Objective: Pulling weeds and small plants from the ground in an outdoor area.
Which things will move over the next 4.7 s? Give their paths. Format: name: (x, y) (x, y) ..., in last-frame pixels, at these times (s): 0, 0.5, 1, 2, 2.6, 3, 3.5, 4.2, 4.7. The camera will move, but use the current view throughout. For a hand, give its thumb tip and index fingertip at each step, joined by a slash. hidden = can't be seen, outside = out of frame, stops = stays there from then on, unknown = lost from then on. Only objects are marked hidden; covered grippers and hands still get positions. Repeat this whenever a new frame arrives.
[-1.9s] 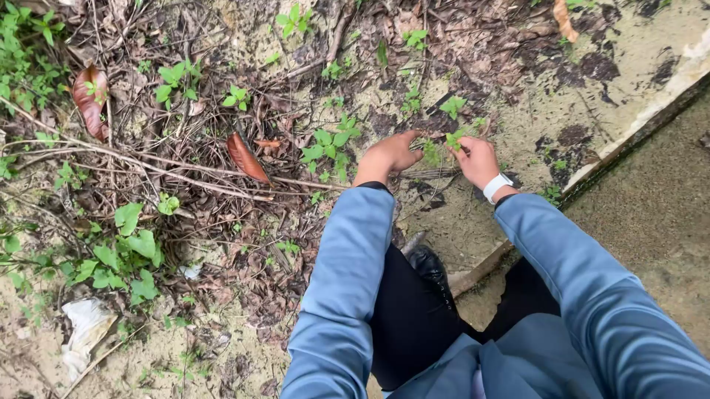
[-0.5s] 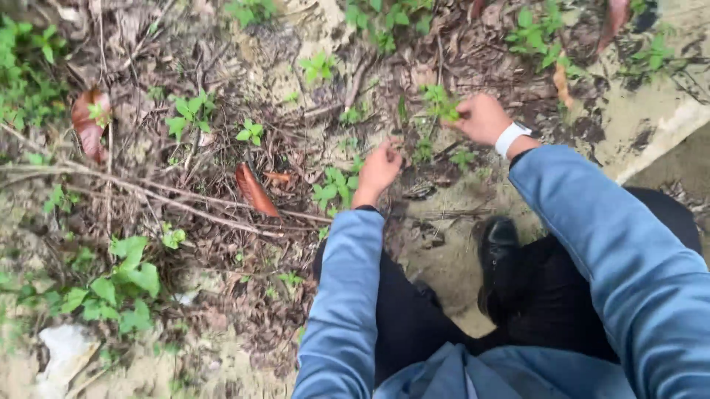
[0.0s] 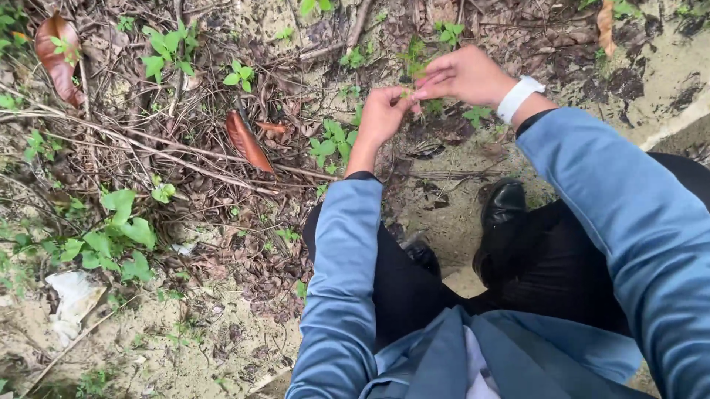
bunch of small green weeds: (414, 61) (404, 62) (401, 57) (395, 54) (382, 46) (384, 44) (380, 42) (307, 50) (295, 56)
left hand: (416, 96)/(421, 97) (410, 88)/(417, 80) (400, 82)/(413, 71) (398, 82)/(396, 61) (386, 74)/(374, 55) (393, 73)/(380, 51) (381, 67)/(383, 48) (323, 69)/(323, 57) (311, 68)/(312, 58)
right hand: (423, 93)/(423, 79) (463, 134)/(466, 121) (476, 106)/(475, 104) (417, 64)/(422, 41) (432, 108)/(426, 104) (425, 87)/(426, 82) (393, 61)/(393, 51) (384, 115)/(367, 100) (352, 125)/(341, 119)

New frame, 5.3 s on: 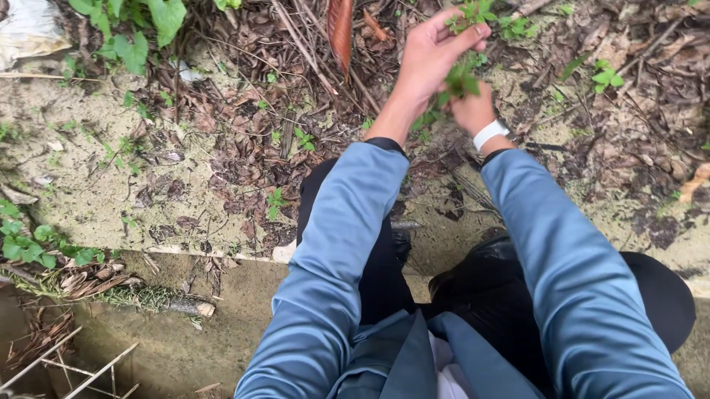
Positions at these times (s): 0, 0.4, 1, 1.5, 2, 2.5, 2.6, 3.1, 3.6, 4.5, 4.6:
bunch of small green weeds: (474, 13) (509, 37) (566, 64) (544, 43) (533, 48) (590, 53) (597, 53) (644, 36) outside outside outside
left hand: (480, 30)/(484, 15) (495, 52)/(502, 35) (537, 92)/(550, 82) (538, 79)/(536, 57) (527, 85)/(525, 62) (576, 93)/(574, 66) (586, 86)/(586, 64) (629, 80)/(636, 62) outside outside outside
right hand: (447, 91)/(442, 86) (535, 79)/(539, 68) (589, 88)/(586, 73) (570, 111)/(577, 80) (583, 93)/(572, 89) (635, 101)/(629, 96) (635, 104)/(641, 83) (660, 70)/(687, 31) (677, 98)/(707, 74) (607, 161)/(636, 153) (621, 159)/(644, 153)

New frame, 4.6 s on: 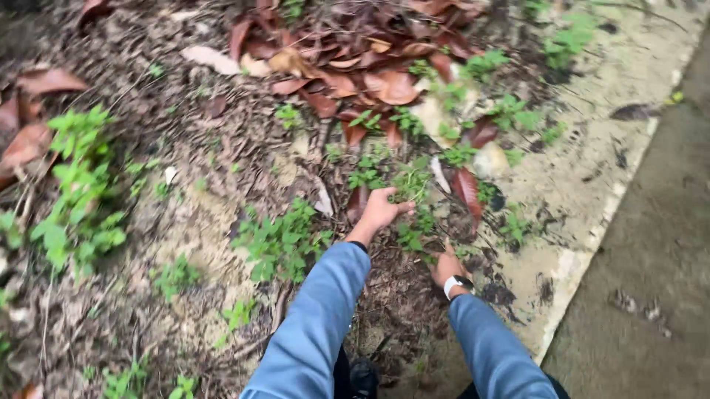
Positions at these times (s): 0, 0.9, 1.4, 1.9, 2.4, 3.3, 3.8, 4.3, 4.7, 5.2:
bunch of small green weeds: (413, 183) (422, 200) (435, 190) (444, 182) (466, 188) (478, 251) stops
left hand: (415, 205)/(412, 197) (417, 221)/(413, 207) (427, 211)/(428, 206) (428, 206)/(429, 184) (441, 210)/(436, 185) (417, 196)/(408, 162) (414, 178)/(405, 150) (407, 185)/(405, 159) (404, 191)/(403, 168) (404, 183)/(404, 162)
right hand: (430, 262)/(432, 249) (438, 227)/(442, 230) (437, 206)/(446, 195) (430, 200)/(428, 196) (457, 209)/(457, 208) (497, 186)/(484, 174) unknown

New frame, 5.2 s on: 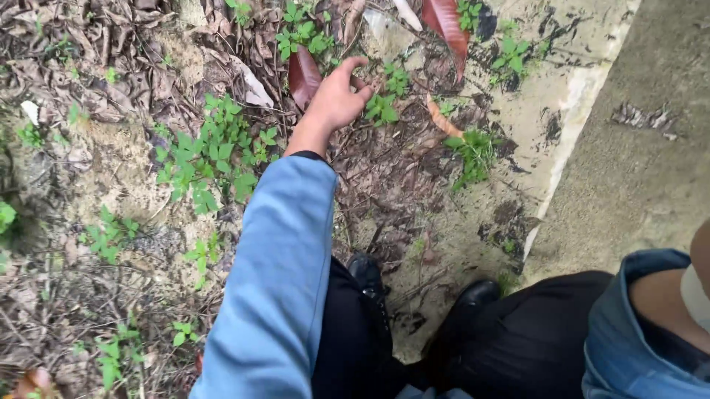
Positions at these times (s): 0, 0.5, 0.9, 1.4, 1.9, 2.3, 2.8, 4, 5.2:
small green seedling: (382, 109) (382, 109) (382, 109) (382, 109) (397, 90) (470, 144) hidden hidden hidden
leafy green weed clump: (213, 153) (213, 153) (213, 153) (213, 153) (213, 153) (213, 153) (240, 162) (244, 162) (245, 143)
left hand: (372, 90)/(365, 58) (372, 107)/(369, 89) (355, 122)/(347, 105) (328, 139)/(321, 125) (342, 147)/(336, 131) (362, 135)/(357, 119) (273, 160)/(268, 144) (276, 175)/(259, 147) (270, 141)/(265, 145)
right hand: (614, 162)/(600, 147) (642, 107)/(614, 82) (429, 58)/(434, 47) (392, 121)/(375, 103) (407, 102)/(401, 101) (480, 138)/(487, 140) (316, 163)/(306, 135) (340, 155)/(340, 145) (438, 166)/(429, 127)

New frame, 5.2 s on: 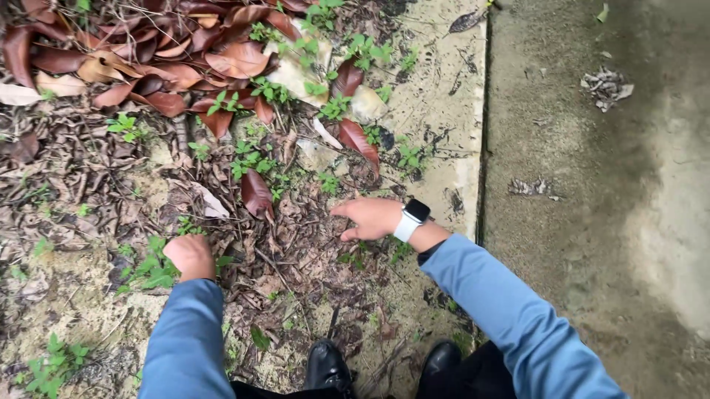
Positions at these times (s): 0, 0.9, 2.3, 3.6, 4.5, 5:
leafy green weed clump: (169, 257) (187, 275) (321, 231) (313, 233) stops
thin green weed sprig: hidden hidden (158, 293) (149, 245) (234, 215) (306, 213)
left hand: (198, 252)/(193, 257) (196, 279)/(199, 280) (230, 264)/(216, 236) (158, 264)/(148, 266) (207, 179)/(210, 195) (290, 217)/(288, 209)
right hand: (341, 240)/(328, 211) (298, 277)/(282, 256) (350, 226)/(330, 194) (310, 229)/(304, 210) (287, 210)/(284, 188) (319, 206)/(320, 195)

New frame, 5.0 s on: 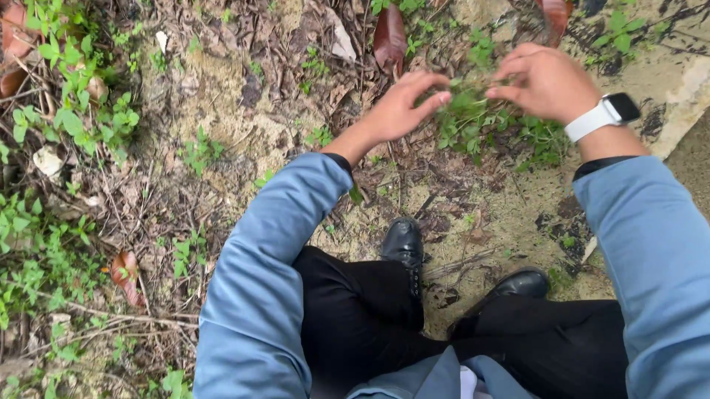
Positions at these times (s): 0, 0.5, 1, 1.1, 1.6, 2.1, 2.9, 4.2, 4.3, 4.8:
tiny green weed sprig: (319, 136) (319, 136) (319, 136) (319, 136) (319, 136) (319, 136) (338, 119) (432, 122) (438, 116) hidden
left hand: (446, 99)/(446, 85) (371, 210)/(376, 191) (339, 146)/(340, 142) (330, 161)/(330, 156) (307, 207)/(312, 204) (329, 172)/(331, 172) (348, 133)/(347, 126) (428, 120)/(428, 115) (428, 113)/(430, 99) (332, 92)/(339, 68)
right hand: (488, 96)/(495, 80) (478, 120)/(481, 86) (383, 190)/(375, 182) (379, 195)/(371, 187) (379, 194)/(382, 194) (375, 163)/(374, 163) (470, 142)/(477, 117) (444, 121)/(446, 114) (453, 125)/(456, 120) (502, 139)/(522, 103)

